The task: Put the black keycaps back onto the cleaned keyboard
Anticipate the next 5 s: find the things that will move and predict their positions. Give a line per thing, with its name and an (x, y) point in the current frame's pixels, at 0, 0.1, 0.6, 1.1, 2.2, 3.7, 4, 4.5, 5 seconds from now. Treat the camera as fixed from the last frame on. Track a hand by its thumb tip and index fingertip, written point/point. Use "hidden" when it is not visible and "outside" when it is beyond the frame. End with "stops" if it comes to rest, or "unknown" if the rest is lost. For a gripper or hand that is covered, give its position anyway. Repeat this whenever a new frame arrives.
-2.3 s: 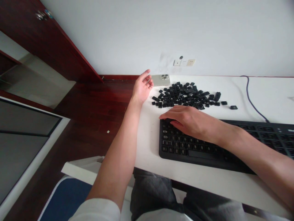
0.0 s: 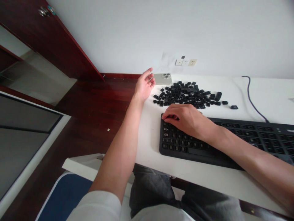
black keycap: (163, 117) (163, 116) (183, 118) (202, 125) (198, 126) (199, 115) (168, 145) (164, 148) (164, 149)
left hand: (147, 69)/(148, 66) (147, 69)/(148, 67) (149, 70)/(148, 65) (151, 71)/(149, 64) (153, 71)/(152, 67) (154, 71)/(152, 68) (154, 71)/(153, 67) (152, 70)/(153, 67) (151, 70)/(153, 67)
right hand: (166, 118)/(163, 121) (166, 118)/(164, 121) (188, 119)/(183, 119) (207, 127)/(201, 126) (203, 129)/(196, 126) (203, 120)/(198, 115) (171, 146)/(167, 150) (169, 150)/(161, 151) (169, 150)/(163, 152)

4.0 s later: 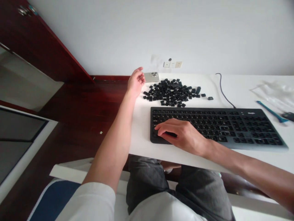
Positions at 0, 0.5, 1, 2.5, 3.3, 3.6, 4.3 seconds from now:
black keycap: (157, 133) (154, 136) (154, 137) (155, 136) (155, 136) (156, 136) (155, 138)
right hand: (160, 133)/(157, 137) (158, 137)/(152, 139) (159, 137)/(153, 139) (160, 138)/(156, 143) (159, 135)/(156, 138) (159, 135)/(156, 136) (159, 139)/(154, 142)

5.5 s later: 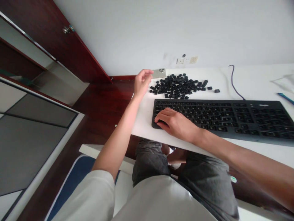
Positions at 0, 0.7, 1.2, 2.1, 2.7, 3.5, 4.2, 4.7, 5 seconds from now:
left hand: (154, 75)/(152, 76) (157, 124)/(160, 122) (153, 119)/(153, 118) (156, 123)/(157, 123) (156, 122)/(157, 123) (156, 124)/(158, 122) (166, 96)/(162, 81) (164, 95)/(161, 81) (166, 97)/(161, 82)
right hand: (158, 123)/(155, 125) (209, 90)/(204, 91) (210, 92)/(204, 92) (203, 98)/(199, 98) (201, 100)/(195, 100) (201, 101)/(196, 101) stops

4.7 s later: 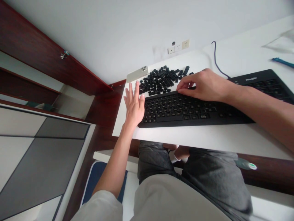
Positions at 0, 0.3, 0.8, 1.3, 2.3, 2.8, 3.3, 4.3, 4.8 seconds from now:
black keycap: hidden hidden hidden hidden hidden hidden (155, 90) (247, 71) (231, 95)
left hand: (142, 95)/(137, 81) (142, 96)/(136, 82) (139, 107)/(140, 102) (140, 124)/(143, 122) (140, 130)/(142, 122) (142, 128)/(142, 122) (143, 125)/(144, 120) (152, 90)/(154, 91) (154, 88)/(153, 90)
right hand: (180, 92)/(177, 93) (180, 91)/(178, 92) (180, 91)/(178, 93) (180, 91)/(178, 93) (181, 86)/(179, 89) (155, 91)/(156, 91) (158, 91)/(156, 92) (241, 73)/(241, 72) (238, 97)/(227, 96)

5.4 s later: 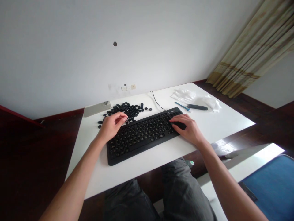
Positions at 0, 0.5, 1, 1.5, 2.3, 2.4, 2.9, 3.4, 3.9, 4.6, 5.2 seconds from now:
black keycap: (170, 122) (173, 123) (176, 130) stops
left hand: (127, 118)/(127, 118) (131, 120)/(131, 121) (131, 121)/(131, 121) (132, 122)/(132, 122) (133, 123)/(133, 123) stops
right hand: (174, 124)/(170, 122) (176, 124)/(172, 122) (177, 129)/(177, 129) (178, 130)/(176, 129) stops

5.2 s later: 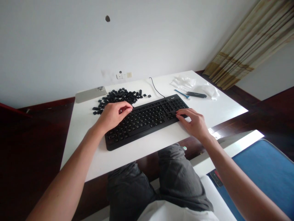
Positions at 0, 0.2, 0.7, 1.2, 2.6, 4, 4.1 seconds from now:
left hand: (132, 109)/(133, 110) (133, 109)/(133, 111) (133, 110)/(133, 111) (131, 109)/(131, 109) (136, 109)/(136, 107) (139, 113)/(141, 107) (138, 112)/(140, 107)
right hand: (178, 116)/(176, 116) (178, 116)/(176, 117) (183, 110)/(180, 109) (159, 100)/(156, 95) (172, 116)/(169, 112) (169, 112)/(168, 108) (174, 112)/(174, 109)

